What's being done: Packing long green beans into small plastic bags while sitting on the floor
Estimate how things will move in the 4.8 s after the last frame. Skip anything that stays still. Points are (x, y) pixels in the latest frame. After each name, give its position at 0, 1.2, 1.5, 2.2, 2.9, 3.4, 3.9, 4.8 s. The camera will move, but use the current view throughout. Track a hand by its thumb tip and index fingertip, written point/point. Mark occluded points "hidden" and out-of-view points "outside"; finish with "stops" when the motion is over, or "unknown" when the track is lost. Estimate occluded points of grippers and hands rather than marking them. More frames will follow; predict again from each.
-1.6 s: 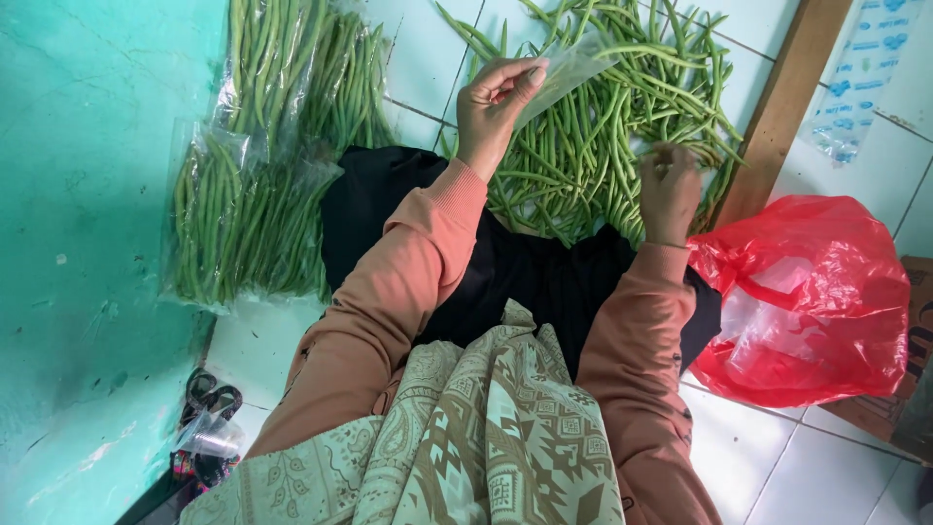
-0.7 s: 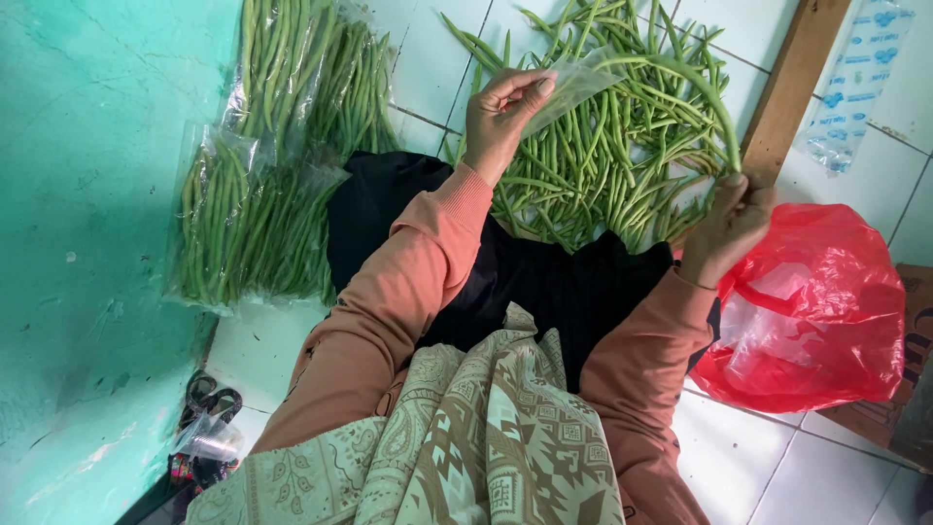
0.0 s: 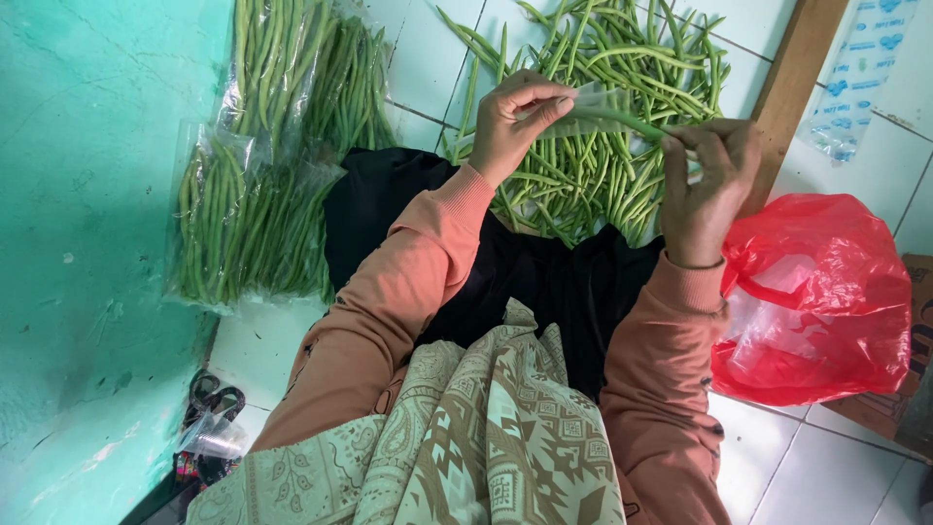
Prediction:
small clear plastic bag: (590, 112) (582, 80) (578, 86) (581, 86) (585, 84) (585, 93) (588, 80) (585, 84)
left hand: (567, 108)/(569, 96) (550, 89)/(549, 75) (549, 88)/(549, 73) (550, 91)/(551, 76) (553, 91)/(555, 75) (558, 98)/(558, 82) (557, 97)/(557, 81) (549, 90)/(549, 75)
right hand: (669, 131)/(679, 133) (606, 184)/(607, 184) (610, 143)/(622, 131) (613, 168)/(625, 159) (768, 101)/(778, 90) (778, 96)/(798, 83) (644, 77)/(688, 41) (600, 151)/(601, 148)

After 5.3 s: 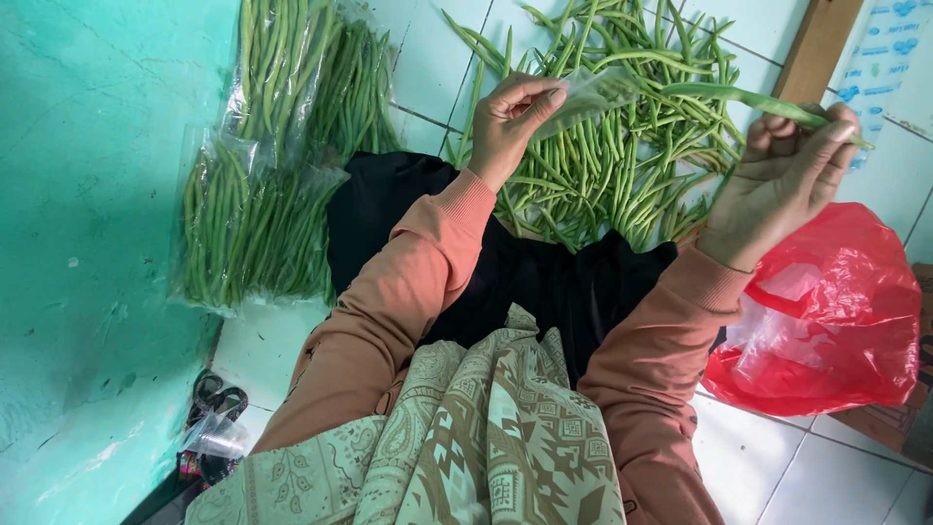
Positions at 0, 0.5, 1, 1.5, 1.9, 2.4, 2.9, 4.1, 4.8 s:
small clear plastic bag: (593, 98) (594, 89) (591, 98) (579, 85) (577, 81) (586, 96) (589, 107) (684, 266) (729, 317)
long green bean: (765, 104) (634, 100) hidden hidden hidden hidden hidden hidden hidden
long green bean: hidden hidden hidden hidden (594, 149) (669, 103) hidden hidden hidden
left hand: (558, 100)/(559, 88) (557, 102)/(558, 86) (564, 103)/(566, 88) (547, 90)/(546, 76) (543, 89)/(543, 75) (555, 97)/(554, 85) (566, 108)/(567, 96) (619, 319)/(608, 225) (624, 353)/(645, 322)
right hand: (843, 140)/(833, 112) (673, 99)/(690, 96) (579, 105)/(590, 99) (561, 191)/(576, 171) (617, 163)/(619, 163) (722, 129)/(719, 128) (603, 110)/(622, 106) (650, 283)/(673, 243) (776, 347)/(727, 345)

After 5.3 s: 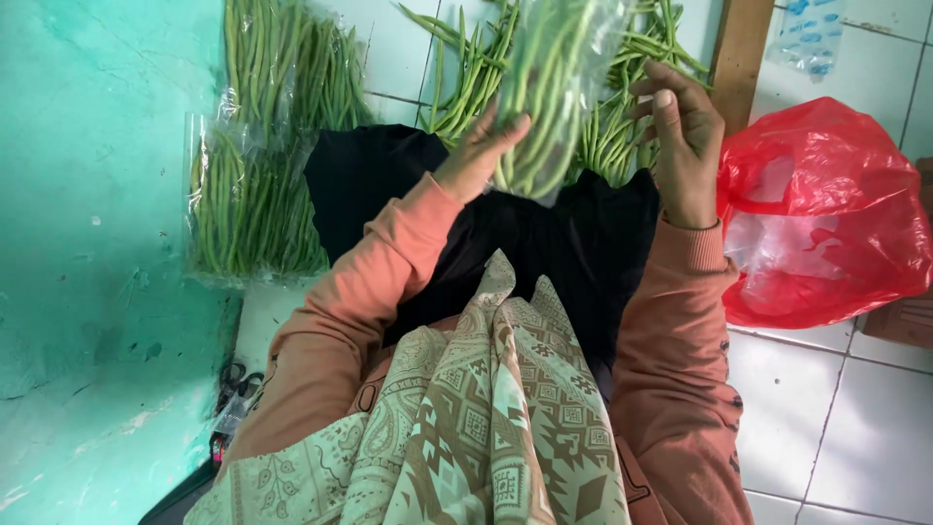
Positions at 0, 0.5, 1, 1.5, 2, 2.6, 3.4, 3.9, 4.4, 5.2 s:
small clear plastic bag: (554, 88) (485, 40) (502, 24) (501, 28) (545, 51) (542, 67) (558, 82) (538, 81) (535, 89) (608, 182)
long green bean: hidden hidden hidden (639, 59) outside outside (578, 19) hidden hidden hidden
left hand: (523, 123)/(538, 89) (497, 82)/(486, 62) (517, 72)/(509, 42) (509, 80)/(500, 58) (511, 115)/(512, 83) (504, 121)/(507, 89) (511, 131)/(516, 98) (514, 139)/(520, 111) (520, 149)/(519, 118) (607, 9)/outside
right hand: (664, 92)/(651, 66) (622, 109)/(628, 98) (588, 122)/(596, 103) (616, 92)/(614, 86) outside outside (588, 7)/(583, 6) (557, 48)/(565, 36) (629, 70)/(646, 33) (584, 245)/(587, 230)

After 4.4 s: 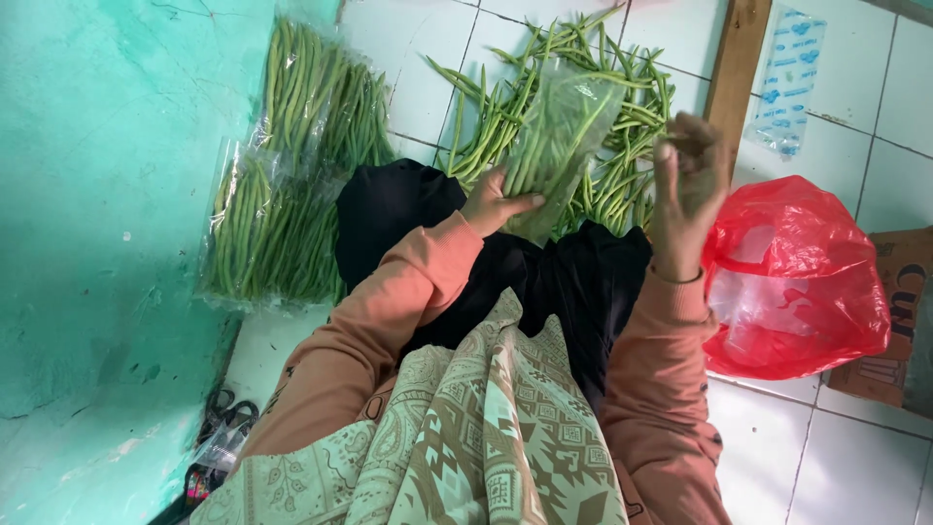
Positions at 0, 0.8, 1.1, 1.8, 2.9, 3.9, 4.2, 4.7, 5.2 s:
small clear plastic bag: (561, 146) (623, 234) (723, 182) (666, 228) (603, 290) (644, 262) (647, 265) (639, 278) (644, 298)
left hand: (543, 197)/(544, 170) (649, 94)/(655, 62) (695, 244)/(691, 184) (661, 263)/(654, 248) (612, 225)/(598, 231) (631, 218)/(615, 173) (616, 271)/(615, 262) (606, 283)/(610, 282) (624, 332)/(626, 304)
right hand: (661, 143)/(679, 116) (600, 289)/(601, 275) (666, 242)/(697, 210) (675, 255)/(672, 251) (584, 324)/(591, 309) (613, 300)/(621, 284) (650, 283)/(643, 266) (638, 283)/(640, 280) (671, 278)/(671, 281)

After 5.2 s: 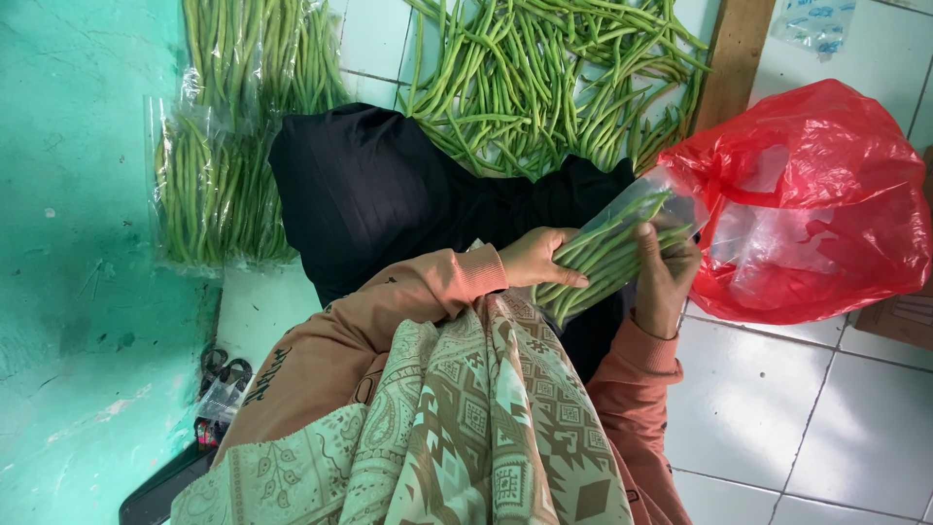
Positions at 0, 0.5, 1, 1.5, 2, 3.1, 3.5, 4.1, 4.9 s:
small clear plastic bag: (615, 245) (615, 236) (618, 243) (610, 231) (279, 157) hidden hidden hidden hidden
pile of loose green beans: (551, 76) (551, 76) (551, 76) (551, 76) (551, 76) (551, 76) (551, 76) (551, 76) (554, 46)
left hand: (594, 284)/(600, 252) (590, 269)/(594, 245) (589, 274)/(592, 251) (539, 277)/(544, 251) (267, 241)/(251, 217) (354, 214)/(317, 167) (487, 183)/(490, 140) (481, 81)/(474, 23) (501, 73)/(458, 26)
right hand: (642, 222)/(644, 225) (697, 229)/(720, 185) (668, 226)/(668, 192) (666, 185)/(667, 177) (265, 76)/(291, 101) (405, 160)/(406, 128) (549, 186)/(558, 162) (579, 121)/(594, 70) (630, 1)/outside

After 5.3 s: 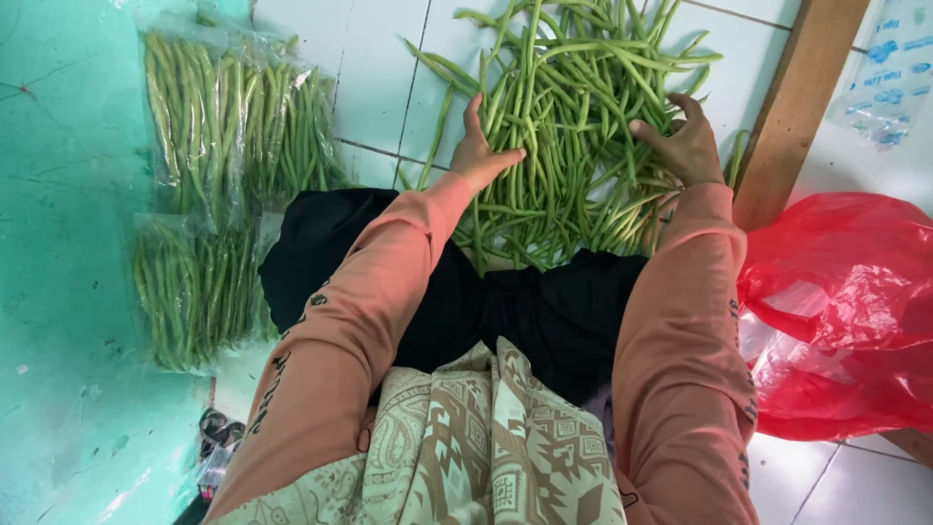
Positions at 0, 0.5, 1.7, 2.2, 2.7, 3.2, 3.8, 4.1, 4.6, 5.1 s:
pile of loose green beans: (571, 128) (571, 136) (591, 171) (584, 146) (558, 121) (530, 125) (555, 158) (559, 173) (566, 183) (578, 175)
left hand: (518, 150)/(478, 96) (539, 171)/(506, 102) (531, 203)/(520, 122) (532, 198)/(557, 132) (527, 205)/(542, 150) (539, 211)/(552, 151) (519, 188)/(520, 149) (517, 182)/(507, 149) (498, 187)/(482, 164) (520, 195)/(533, 135)
right hand: (633, 122)/(671, 93) (588, 174)/(631, 118) (649, 222)/(640, 169) (655, 120)/(667, 81) (583, 2)/outside (518, 36)/outside (569, 70)/(572, 41) (603, 85)/(606, 61) (621, 185)/(641, 152) (670, 143)/(697, 117)

